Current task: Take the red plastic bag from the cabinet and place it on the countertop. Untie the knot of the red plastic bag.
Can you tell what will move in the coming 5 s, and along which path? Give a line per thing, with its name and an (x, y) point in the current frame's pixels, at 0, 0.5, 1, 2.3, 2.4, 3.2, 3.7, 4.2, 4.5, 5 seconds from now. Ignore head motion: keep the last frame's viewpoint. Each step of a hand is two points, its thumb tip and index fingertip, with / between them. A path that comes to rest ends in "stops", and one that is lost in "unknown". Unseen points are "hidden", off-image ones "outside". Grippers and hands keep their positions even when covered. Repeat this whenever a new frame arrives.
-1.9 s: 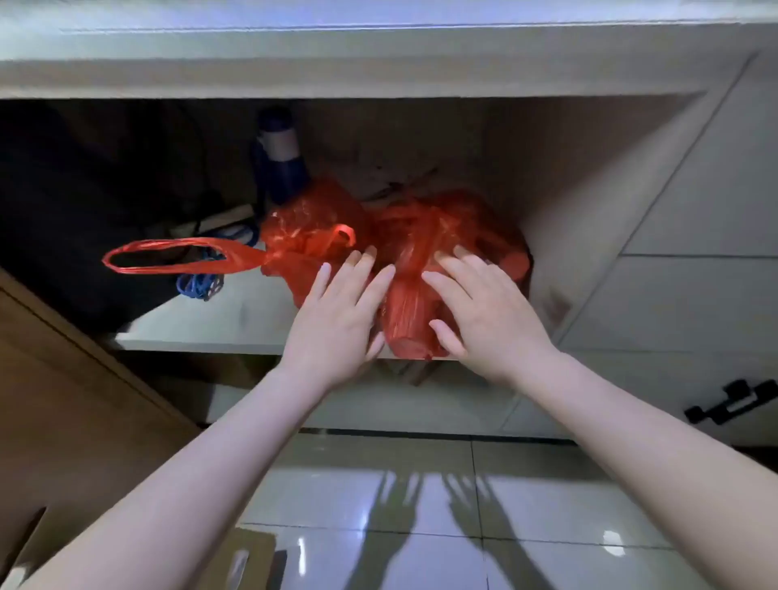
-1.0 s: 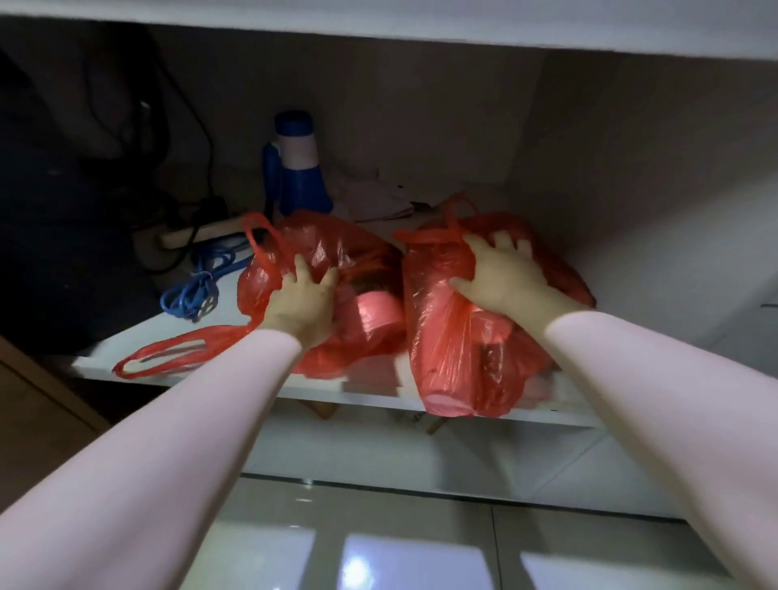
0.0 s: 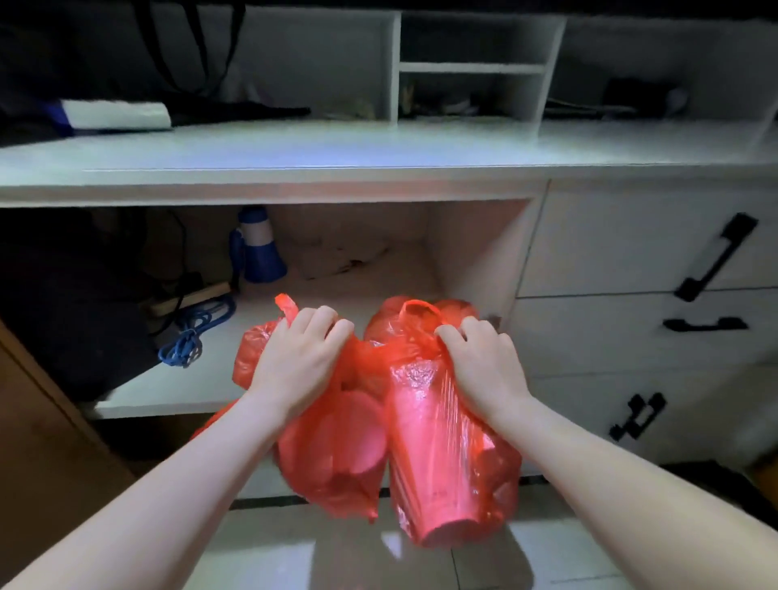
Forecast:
red plastic bag of paper cups: (444, 420) outside outside outside outside outside outside outside outside outside
red plastic bag of cup lids: (319, 416) outside outside outside outside outside outside stops
left hand: (332, 345)/(335, 340) (664, 263)/(657, 258) outside outside outside outside outside outside outside outside
right hand: (450, 340)/(439, 329) outside outside outside outside outside outside outside outside outside

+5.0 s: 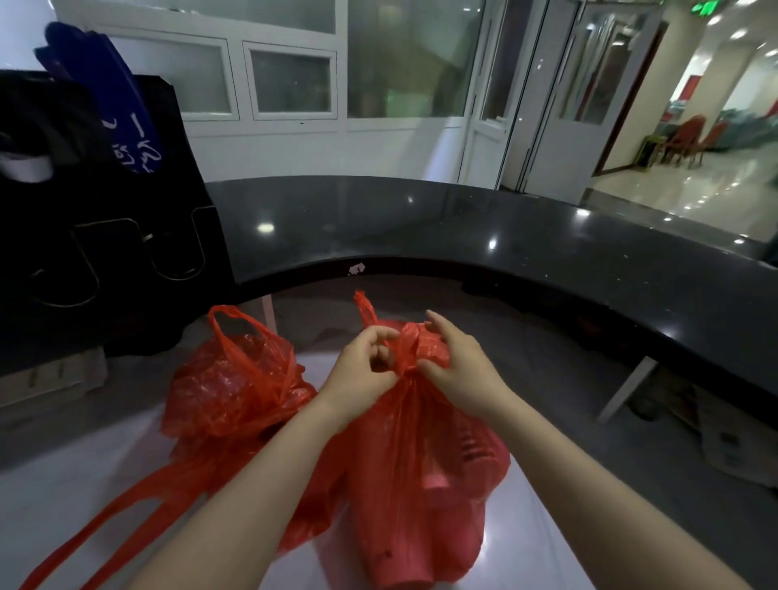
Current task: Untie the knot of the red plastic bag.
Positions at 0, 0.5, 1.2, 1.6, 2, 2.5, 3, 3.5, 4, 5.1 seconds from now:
left hand: (400, 372)/(404, 340) (405, 362)/(393, 350) (390, 376)/(367, 377) (406, 393)/(399, 395) (404, 395)/(400, 399) (406, 358)/(394, 367) (414, 368)/(397, 366) (425, 384)/(412, 383) (415, 368)/(419, 365) (408, 381)/(413, 382)
right hand: (418, 362)/(423, 314) (456, 340)/(452, 350) (416, 395)/(427, 380) (447, 368)/(449, 369) (442, 367)/(451, 375) (443, 377)/(438, 371) (487, 349)/(481, 339) (482, 342)/(466, 347) (461, 368)/(436, 368) (423, 378)/(427, 374)

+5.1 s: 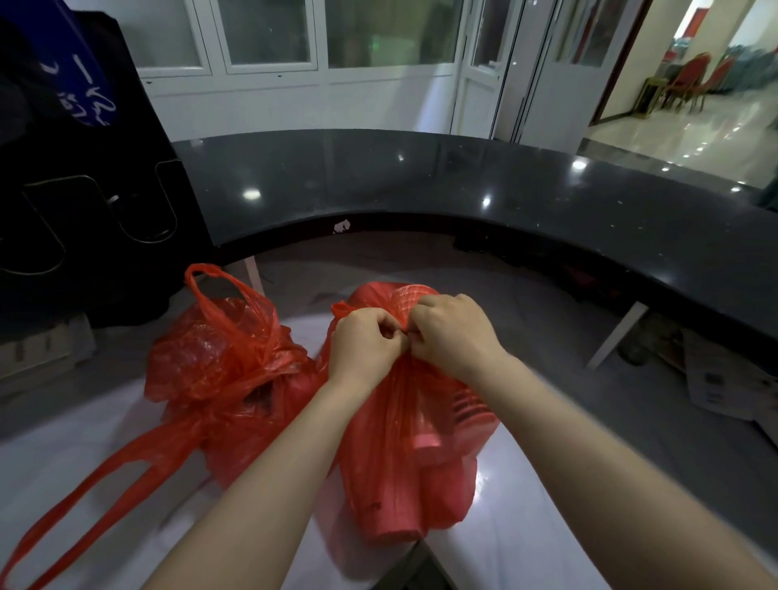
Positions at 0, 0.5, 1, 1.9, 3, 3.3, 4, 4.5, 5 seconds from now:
red plastic bag of paper cups: (411, 410) (412, 411) (411, 415) (413, 432) (484, 404) (485, 402) (488, 393) (492, 405) (491, 405)
left hand: (397, 336)/(403, 337) (397, 333)/(402, 329) (394, 331)/(395, 338) (407, 377)/(393, 384) (457, 357)/(467, 330) (459, 342)/(467, 337) (492, 405)/(487, 353) (462, 422)/(425, 443) (459, 416)/(475, 392)
right hand: (412, 332)/(417, 328) (421, 338)/(422, 327) (429, 334)/(432, 339) (434, 369)/(448, 366) (527, 399)/(514, 346) (550, 370)/(543, 359) (536, 392)/(528, 386) (595, 451)/(628, 403) (598, 452)/(600, 414)

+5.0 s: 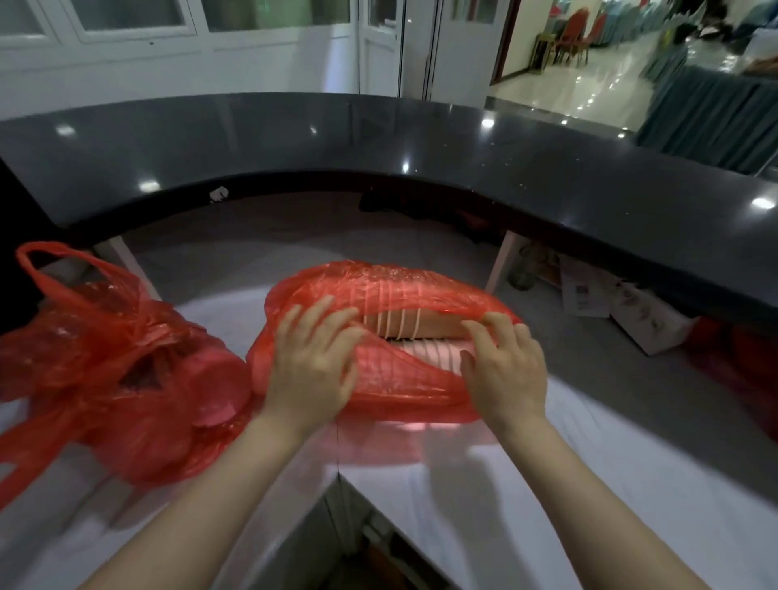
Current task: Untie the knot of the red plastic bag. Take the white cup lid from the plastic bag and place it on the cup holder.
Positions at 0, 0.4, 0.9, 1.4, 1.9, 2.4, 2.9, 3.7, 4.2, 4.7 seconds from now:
red plastic bag of paper cups: (391, 344) (390, 349) (381, 337) (388, 324) (409, 313) stops
red plastic bag of cup lids: (119, 380) (119, 380) (119, 380) (119, 380) (119, 380) (113, 383) (113, 403) (78, 424) (46, 457) (62, 473)
left hand: (349, 354)/(361, 330) (358, 343)/(336, 363) (323, 348)/(298, 261) (335, 323)/(308, 252) (172, 337)/(176, 277) (42, 412)/(50, 374) (92, 400)/(55, 397) (54, 410)/(36, 365) outside outside
right hand: (477, 362)/(475, 329) (486, 318)/(492, 289) (426, 352)/(440, 273) (405, 317)/(411, 253) (268, 329)/(249, 298) (110, 407)/(89, 360) (118, 428)/(115, 393) (132, 411)/(113, 370) (177, 381)/(151, 364) (238, 438)/(190, 457)

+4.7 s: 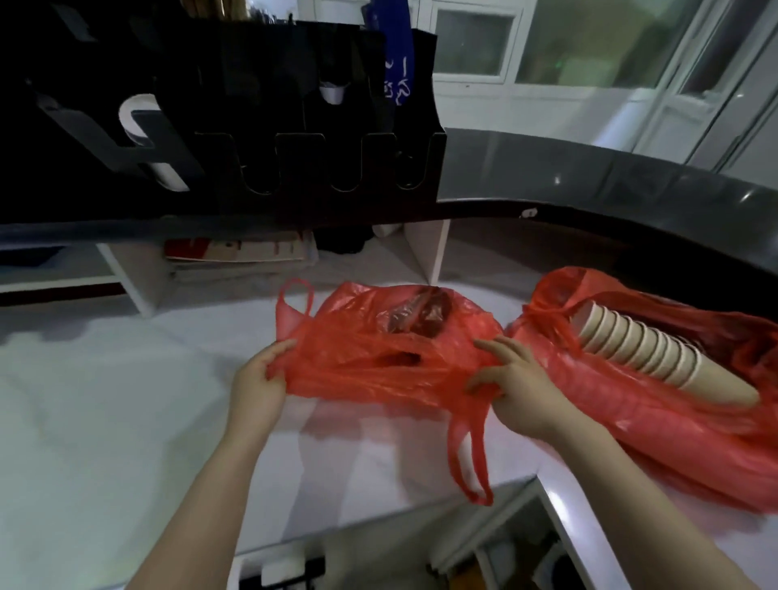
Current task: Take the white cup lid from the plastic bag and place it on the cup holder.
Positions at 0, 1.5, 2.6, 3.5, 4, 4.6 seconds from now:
red plastic bag of cup lids: (389, 347) (305, 331) (349, 292) (361, 296) (349, 292) (355, 287)
left hand: (278, 378)/(299, 338) (261, 368)/(271, 339) (304, 298)/(327, 276) (299, 306)/(316, 293) (296, 304)/(297, 282) (326, 303)/(347, 282)
right hand: (494, 392)/(457, 384) (377, 374)/(379, 322) (412, 309)/(405, 283) (414, 310)/(396, 299) (355, 317)/(373, 289) (376, 314)/(388, 286)

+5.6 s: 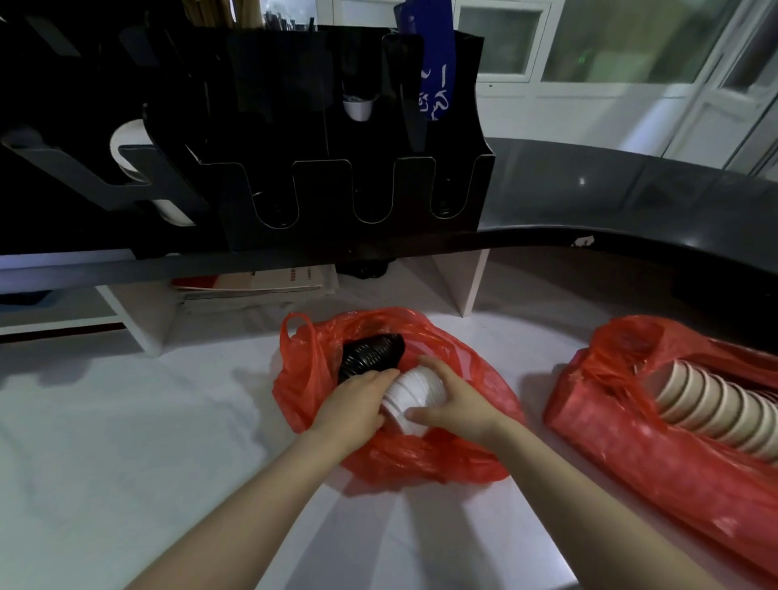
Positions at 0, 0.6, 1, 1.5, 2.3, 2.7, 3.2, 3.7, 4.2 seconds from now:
stack of white cup lids: (413, 399) (425, 379) (430, 306) (417, 204) (47, 272) outside outside outside outside
left hand: (379, 409)/(398, 361) (390, 389)/(392, 364) (426, 315)/(388, 268) (428, 221)/(407, 154) (40, 320)/outside outside outside outside outside
right hand: (406, 410)/(417, 355) (423, 390)/(445, 335) (426, 327)/(452, 253) (418, 249)/(449, 141) (76, 336)/(36, 195) outside outside outside outside

